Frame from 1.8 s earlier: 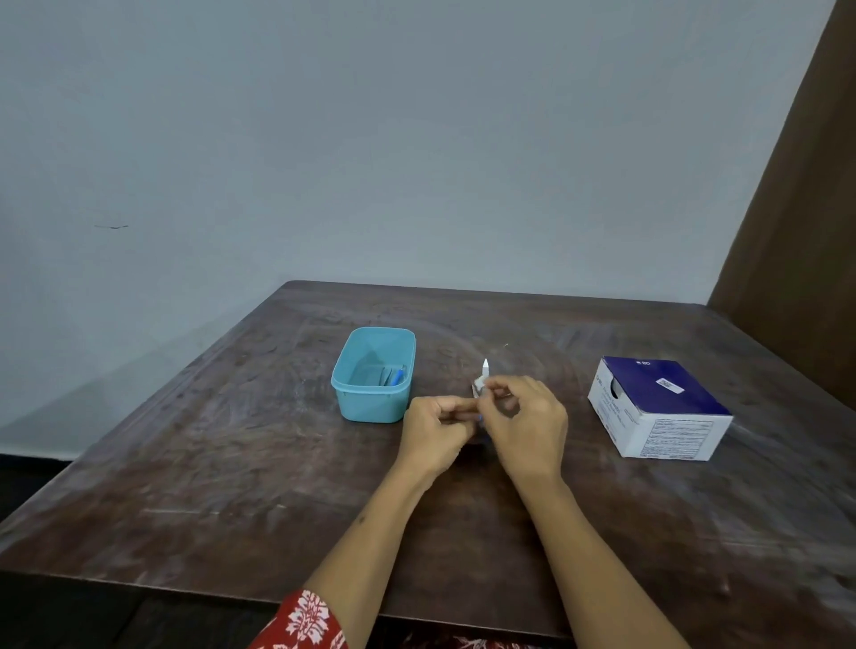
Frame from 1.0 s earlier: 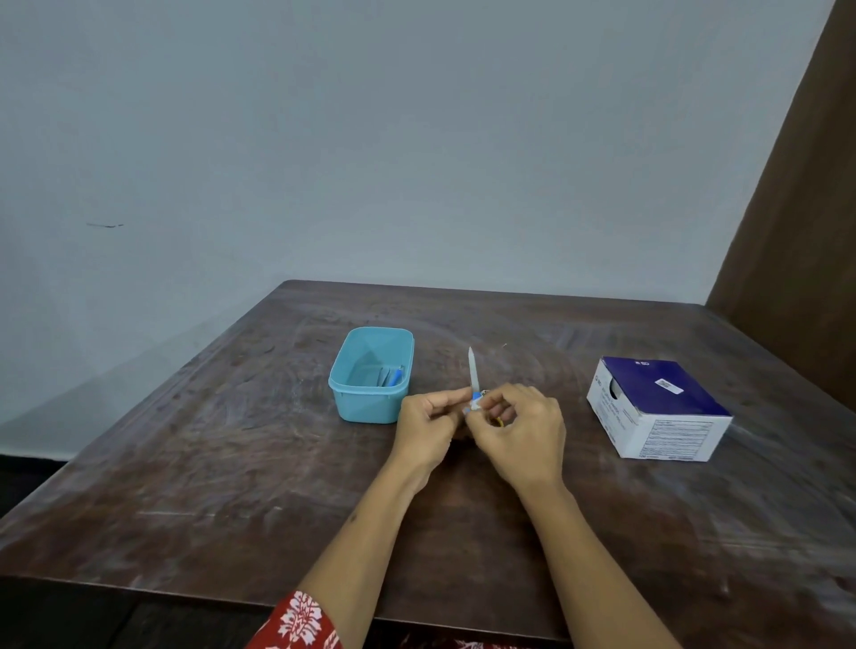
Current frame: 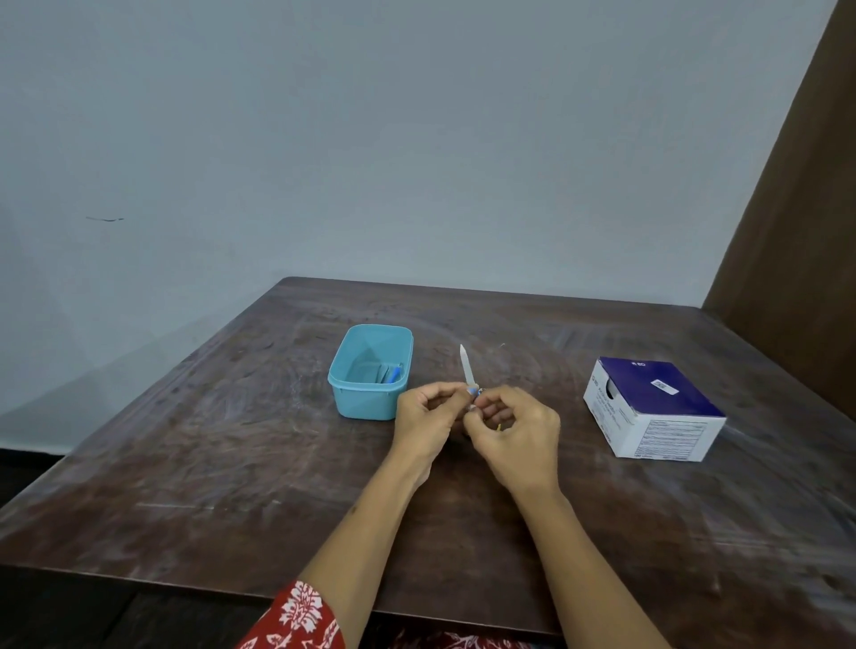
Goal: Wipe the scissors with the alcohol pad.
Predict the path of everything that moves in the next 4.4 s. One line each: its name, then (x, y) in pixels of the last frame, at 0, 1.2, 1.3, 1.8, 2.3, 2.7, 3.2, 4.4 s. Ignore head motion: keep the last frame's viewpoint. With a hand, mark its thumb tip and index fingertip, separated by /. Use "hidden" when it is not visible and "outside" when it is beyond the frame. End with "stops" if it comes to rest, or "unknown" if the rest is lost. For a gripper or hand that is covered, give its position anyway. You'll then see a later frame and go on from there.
white alcohol pad: hidden (495, 386) (494, 386) (518, 375) (524, 364) (520, 371) (501, 372) (487, 378)
nail file with blue handle: (468, 373) hidden hidden (381, 374) stops
metal nail clipper: hidden (482, 392) (482, 392) (496, 391) (500, 390) (483, 364) (484, 367) (487, 371)
left hand: (474, 392)/(477, 387) (375, 364)/(367, 350) (372, 344)/(377, 345) (484, 385)/(485, 384) (486, 383)/(497, 381) (476, 372)/(470, 365) (481, 378)/(475, 363) (482, 392)/(486, 373)
right hand: (471, 412)/(474, 408) (491, 393)/(503, 384) (491, 392)/(505, 386) (513, 380)/(521, 370) (521, 369)/(524, 360) (517, 374)/(520, 368) (505, 375)/(508, 368) (493, 381)/(489, 368)

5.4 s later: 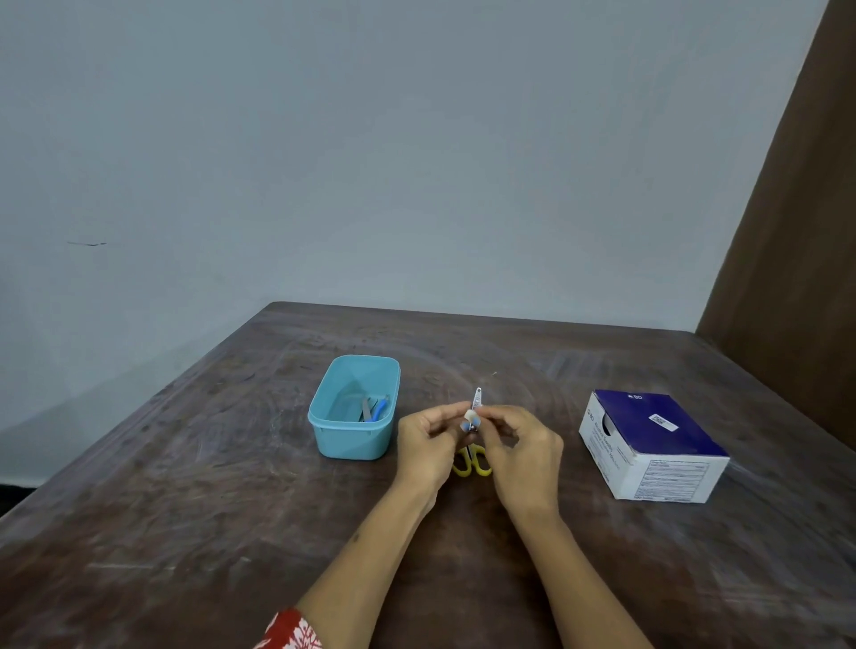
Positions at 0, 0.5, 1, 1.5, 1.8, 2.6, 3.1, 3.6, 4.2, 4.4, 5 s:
white alcohol pad: (471, 419) (461, 422) (469, 421) (467, 420) (464, 419) (473, 414) (474, 416) (482, 411) stops
right hand: (482, 420)/(474, 406) (469, 428)/(465, 417) (476, 424)/(473, 404) (477, 425)/(474, 400) (473, 422)/(469, 411) (474, 418)/(475, 408) (477, 418)/(477, 407) (482, 413)/(484, 408) stops

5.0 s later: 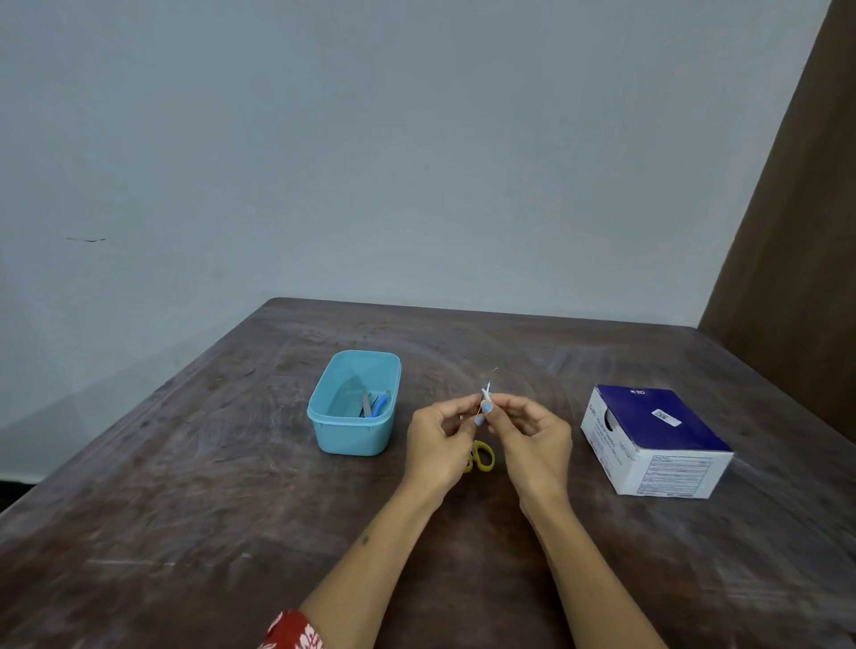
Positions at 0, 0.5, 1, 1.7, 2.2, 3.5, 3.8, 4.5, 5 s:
white alcohol pad: (486, 403) (473, 405) (472, 404) (476, 409) (468, 408) (474, 414) (485, 405) (496, 398) (474, 412)
left hand: (479, 420)/(483, 394) (471, 413)/(474, 397) (469, 414)/(473, 397) (467, 414)/(470, 398) (467, 412)/(471, 399) (473, 419)/(478, 407) (467, 419)/(483, 402) (473, 418)/(492, 398) (461, 415)/(473, 396)
right hand: (486, 404)/(489, 398) (479, 416)/(477, 405) (479, 415)/(476, 401) (483, 418)/(478, 396) (481, 418)/(475, 396) (482, 414)/(477, 404) (490, 410)/(487, 397) (498, 404)/(502, 396) (476, 419)/(476, 412)

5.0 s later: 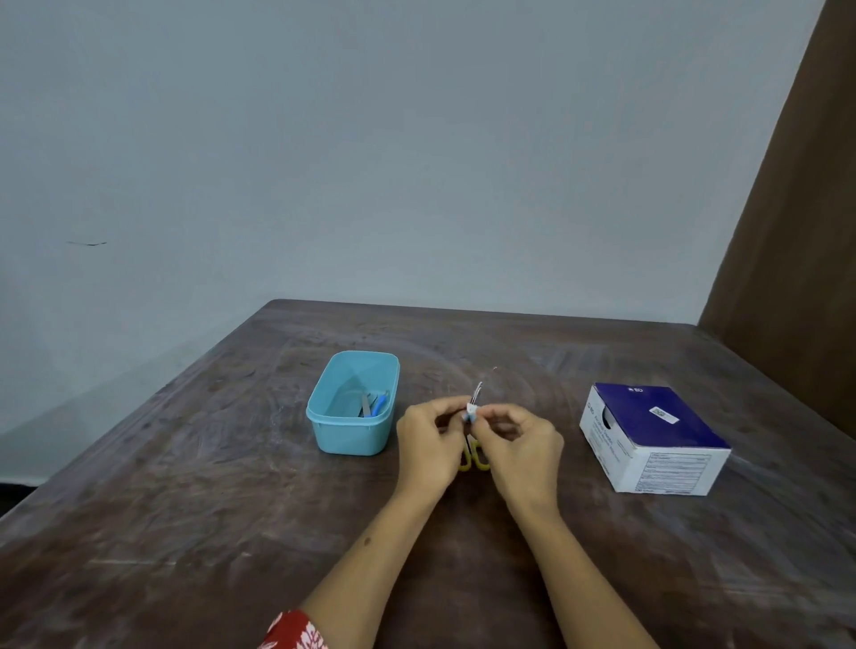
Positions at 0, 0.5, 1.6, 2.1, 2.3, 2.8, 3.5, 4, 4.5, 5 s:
white alcohol pad: (472, 411) (470, 409) (479, 403) (466, 413) (469, 412) (482, 402) (495, 402) (496, 397) (484, 407) (498, 394)
metal nail clipper: (475, 399) (473, 399) (481, 412) (467, 396) (466, 395) (484, 398) (494, 408) (489, 416) (485, 406) (490, 413)
left hand: (459, 415)/(471, 395) (466, 415)/(473, 400) (475, 423)/(484, 409) (464, 413)/(465, 398) (466, 413)/(467, 396) (471, 418)/(483, 401) (488, 426)/(492, 402) (493, 431)/(490, 412) (478, 424)/(473, 397) (495, 428)/(480, 402)
right hand: (474, 418)/(474, 411) (484, 417)/(472, 402) (494, 414)/(481, 396) (482, 423)/(468, 406) (485, 424)/(470, 407) (482, 408)/(486, 398) (496, 407)/(505, 403) (494, 399)/(516, 384) (483, 413)/(503, 393) (496, 397)/(527, 382)

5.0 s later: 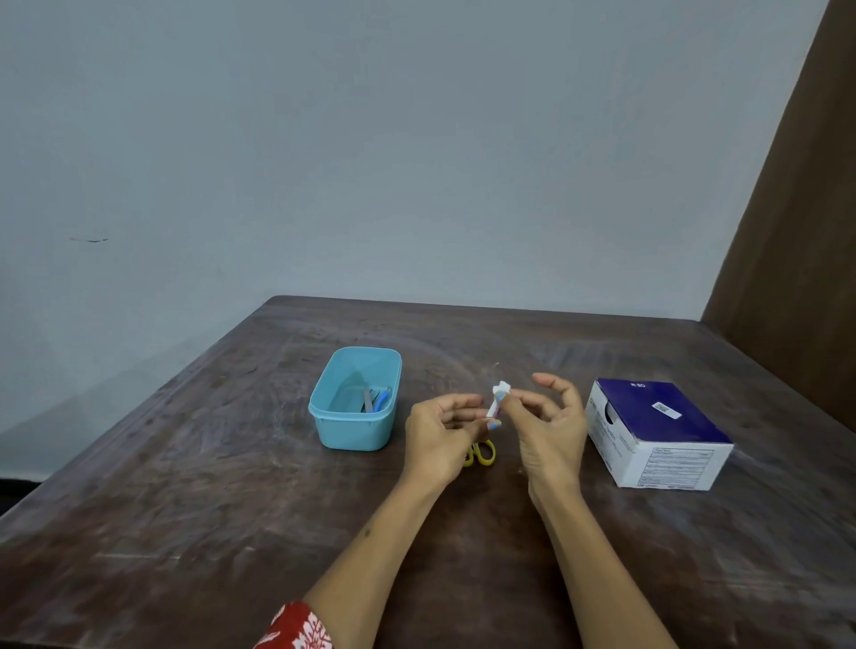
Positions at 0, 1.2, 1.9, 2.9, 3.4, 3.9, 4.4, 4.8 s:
yellow-handled scissors: (479, 451) (479, 451) (479, 451) (479, 451) (479, 451) (478, 451) (475, 456) (487, 422)
white alcohol pad: (500, 389) (487, 398) (534, 386) (518, 401) (504, 405) (500, 401) (509, 401) (508, 397)
metal nail clipper: (492, 408) (491, 390) (487, 377) hidden hidden hidden hidden hidden
left hand: (497, 423)/(483, 397) (483, 411)/(482, 396) (475, 389)/(473, 376) (393, 361)/(386, 377) (478, 422)/(461, 429) (481, 438)/(461, 435) (503, 454)/(454, 438) (497, 444)/(492, 427)
right hand: (498, 393)/(529, 378) (486, 402)/(488, 396) (534, 384)/(540, 382) (523, 405)/(524, 393) (509, 410)/(506, 395) (500, 399)/(505, 393) (516, 399)/(517, 395) (508, 401)/(509, 397)

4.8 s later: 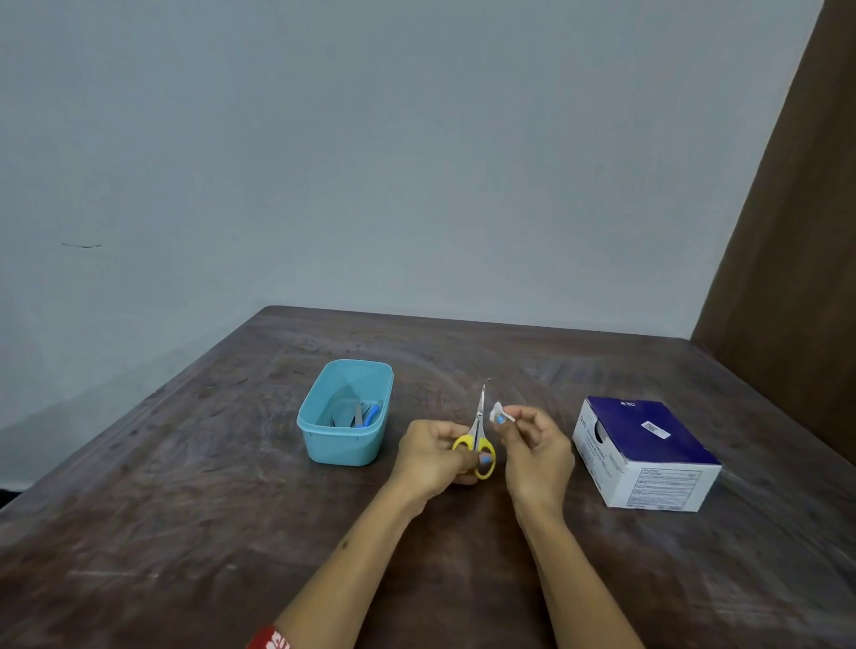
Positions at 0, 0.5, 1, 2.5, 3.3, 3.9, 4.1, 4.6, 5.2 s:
yellow-handled scissors: (476, 440) (474, 432) (479, 435) (483, 452) (480, 445) (468, 417) (462, 414) (468, 408) (470, 413)
white alcohol pad: (499, 413) (487, 418) (479, 411) (493, 403) (488, 407) (482, 412) (487, 417) (481, 416) (479, 417)
left hand: (487, 461)/(483, 444) (486, 443)/(486, 428) (484, 449)/(484, 432) (490, 460)/(488, 444) (486, 457)/(487, 438) (465, 431)/(463, 412) (461, 427)/(460, 406) stops
right hand: (498, 417)/(500, 414) (497, 418)/(483, 407) (481, 413)/(486, 404) (497, 406)/(493, 405) (492, 411)/(490, 408) (491, 427)/(484, 418) (493, 434)/(490, 433) (488, 429)/(480, 412) (488, 429)/(479, 410)

